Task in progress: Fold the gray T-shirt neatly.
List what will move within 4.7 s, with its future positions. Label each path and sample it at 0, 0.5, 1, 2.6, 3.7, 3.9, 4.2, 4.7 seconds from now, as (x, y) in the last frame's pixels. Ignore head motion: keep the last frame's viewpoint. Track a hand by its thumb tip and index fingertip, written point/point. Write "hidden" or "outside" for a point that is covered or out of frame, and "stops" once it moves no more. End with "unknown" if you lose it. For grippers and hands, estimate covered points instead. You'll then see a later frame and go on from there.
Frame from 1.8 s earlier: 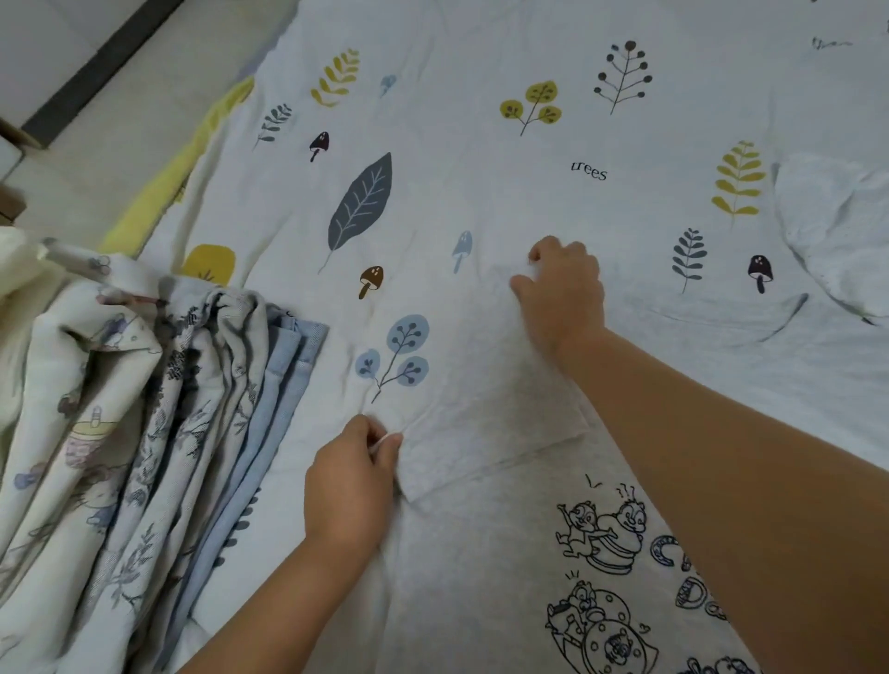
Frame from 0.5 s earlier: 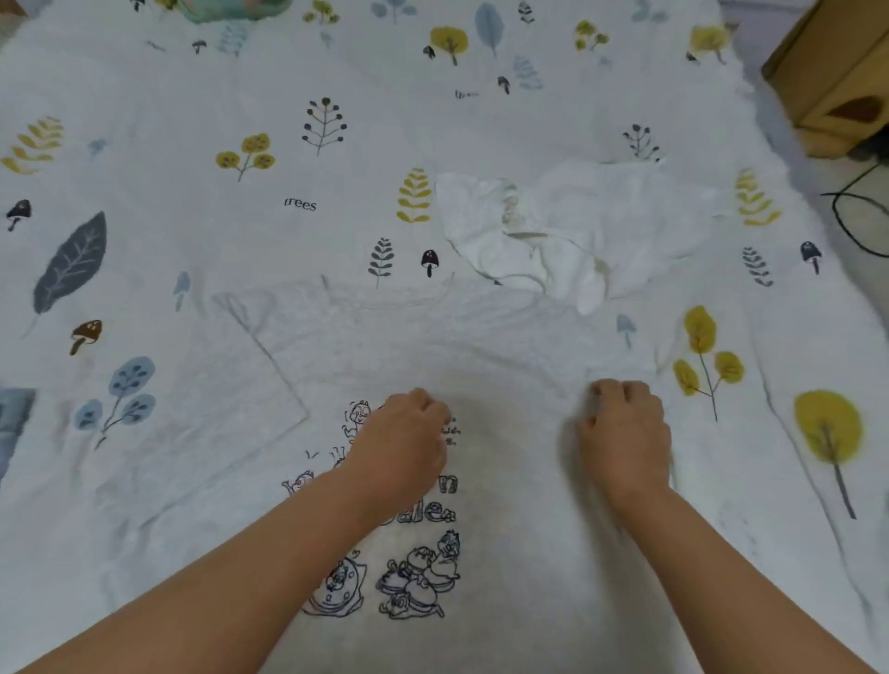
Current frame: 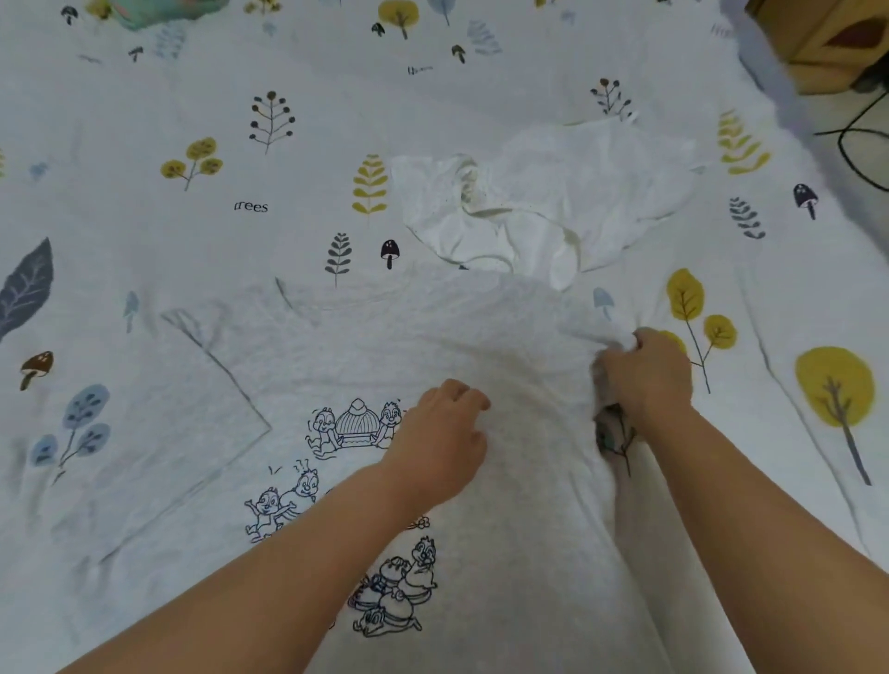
gray cartoon-print T-shirt: (417, 542) (415, 537) (407, 535) (394, 579) (336, 619) (328, 500) (353, 454) (359, 417)
left hand: (479, 419)/(491, 388) (400, 334)/(427, 363) (392, 361)/(399, 346) (257, 654)/(261, 573) outside (16, 421)/(10, 425) (123, 437)/(112, 424) (87, 329)/(100, 329)
right hand: (609, 351)/(614, 361) (488, 376)/(475, 346) (504, 432)/(511, 421) (593, 626)/(595, 550) unknown

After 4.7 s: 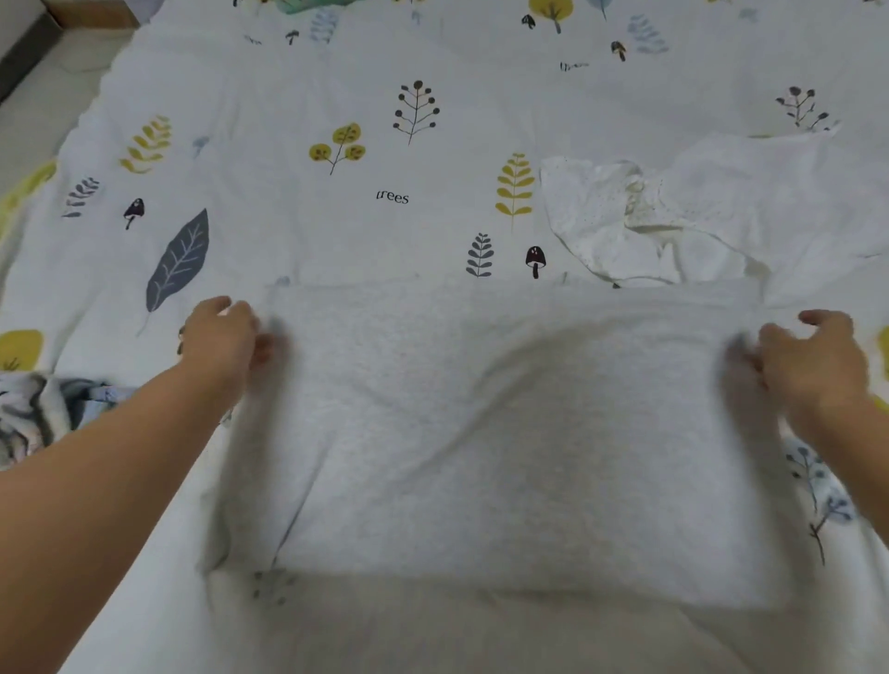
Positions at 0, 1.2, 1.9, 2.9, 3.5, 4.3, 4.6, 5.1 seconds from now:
gray cartoon-print T-shirt: (507, 438) (501, 495) (530, 488) (478, 519) (369, 494) (359, 493) (358, 482) (361, 477)
left hand: (246, 305)/(253, 306) (214, 509)/(195, 501) (382, 400)/(359, 359) (391, 497)/(411, 476) (293, 489)/(287, 464) (334, 409)/(331, 410) (235, 384)/(234, 399) (270, 385)/(272, 389)
right hand: (746, 324)/(777, 327) (772, 550)/(838, 509) (659, 431)/(685, 378) (567, 538)/(599, 549) outside/(312, 626) (422, 531)/(426, 498) (439, 515)/(441, 465) (448, 525)/(454, 470)

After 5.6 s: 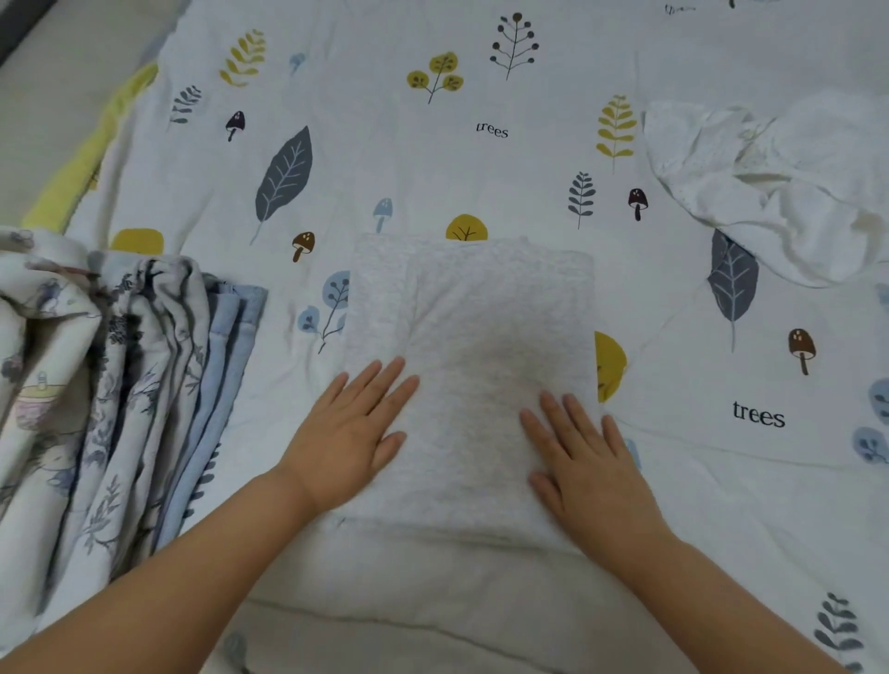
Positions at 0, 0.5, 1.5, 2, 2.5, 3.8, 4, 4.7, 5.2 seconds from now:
gray cartoon-print T-shirt: (465, 389) (469, 378) (489, 405) (478, 410) (489, 416) hidden outside outside outside
left hand: (403, 421)/(406, 381) (342, 531)/(380, 465) (379, 317)/(352, 282) (384, 380)/(354, 330) (417, 404)/(369, 360) unknown
right hand: (530, 455)/(531, 409) (581, 527)/(562, 481) (594, 335)/(625, 300) (566, 402)/(591, 352) (575, 406)/(586, 381) unknown

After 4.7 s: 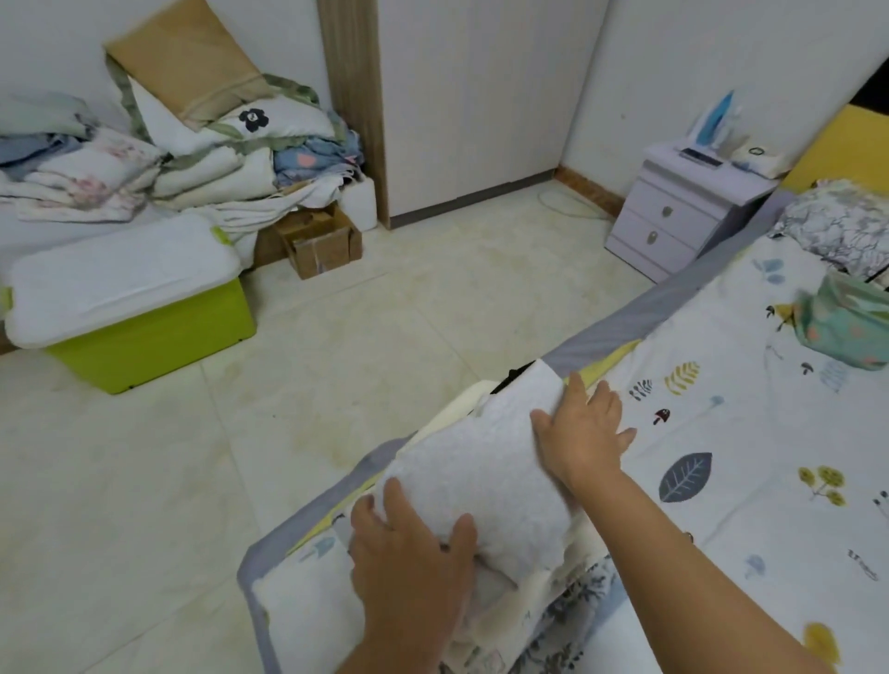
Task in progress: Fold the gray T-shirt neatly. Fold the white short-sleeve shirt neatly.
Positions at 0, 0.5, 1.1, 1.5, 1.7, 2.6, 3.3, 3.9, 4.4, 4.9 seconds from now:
left hand: (459, 501)/(391, 469) (515, 558)/(448, 558) (510, 509)/(490, 481) (724, 643)/(694, 600) outside outside outside outside unknown
right hand: (541, 405)/(578, 372) (503, 448)/(548, 411) (566, 486)/(560, 474) outside outside outside outside outside unknown

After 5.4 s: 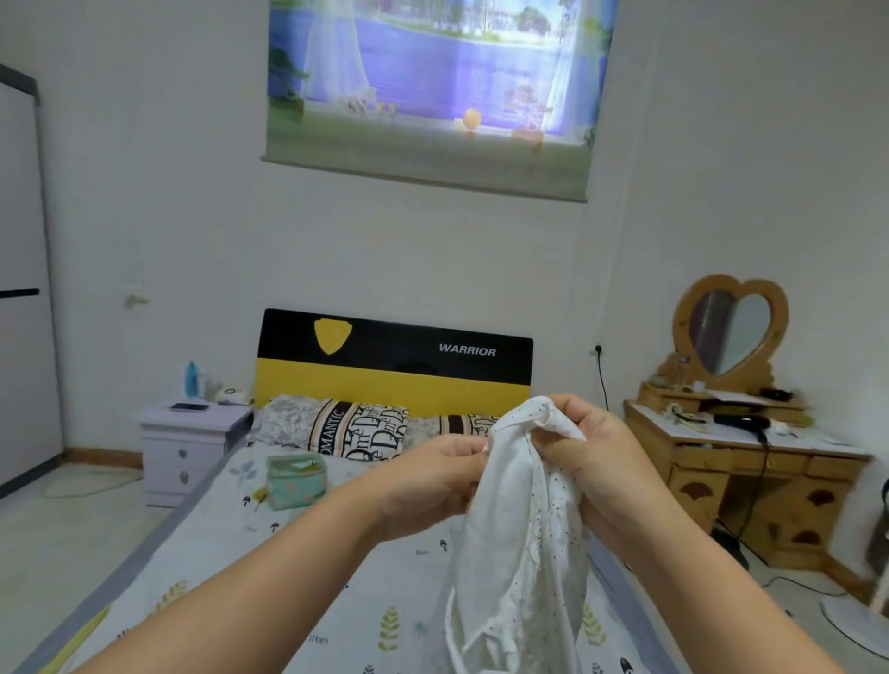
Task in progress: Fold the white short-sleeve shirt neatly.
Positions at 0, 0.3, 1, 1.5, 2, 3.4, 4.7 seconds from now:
white dotted short-sleeve shirt: (517, 556) (487, 579) (442, 638) outside outside outside outside
left hand: (518, 466)/(535, 472) (479, 443)/(493, 460) (376, 441)/(368, 461) (336, 513)/(309, 534) (308, 555)/(274, 584) outside outside
right hand: (527, 440)/(511, 419) (557, 437)/(542, 414) (602, 481)/(615, 519) (620, 551)/(610, 563) (646, 545)/(651, 579) outside outside

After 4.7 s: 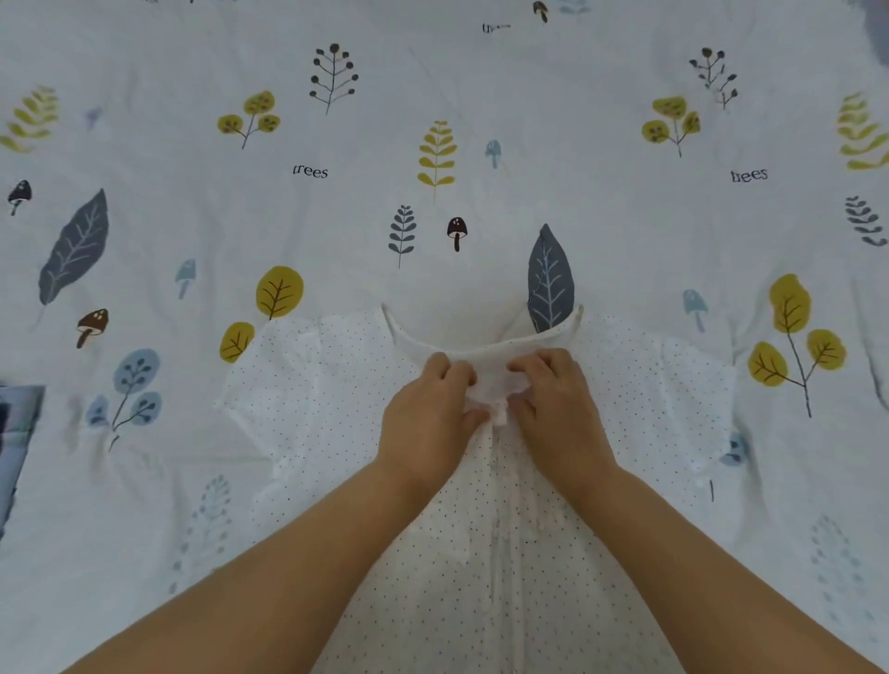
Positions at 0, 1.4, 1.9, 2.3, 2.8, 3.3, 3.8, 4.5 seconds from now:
white dotted short-sleeve shirt: (493, 528) (458, 537) (474, 539) (475, 537) (496, 548) (501, 543) (507, 539) (490, 534)
left hand: (487, 409)/(468, 385) (281, 358)/(264, 374) (315, 416)/(295, 387) (344, 424)/(352, 378) (434, 441)/(443, 420) (525, 469)/(547, 430) (593, 366)/(564, 382) (358, 361)/(318, 357)
right hand: (518, 391)/(510, 367) (380, 415)/(363, 392) (393, 397)/(394, 368) (405, 417)/(379, 367) (662, 399)/(667, 348) (691, 385)/(708, 397) (663, 393)/(639, 380) (600, 381)/(616, 380)

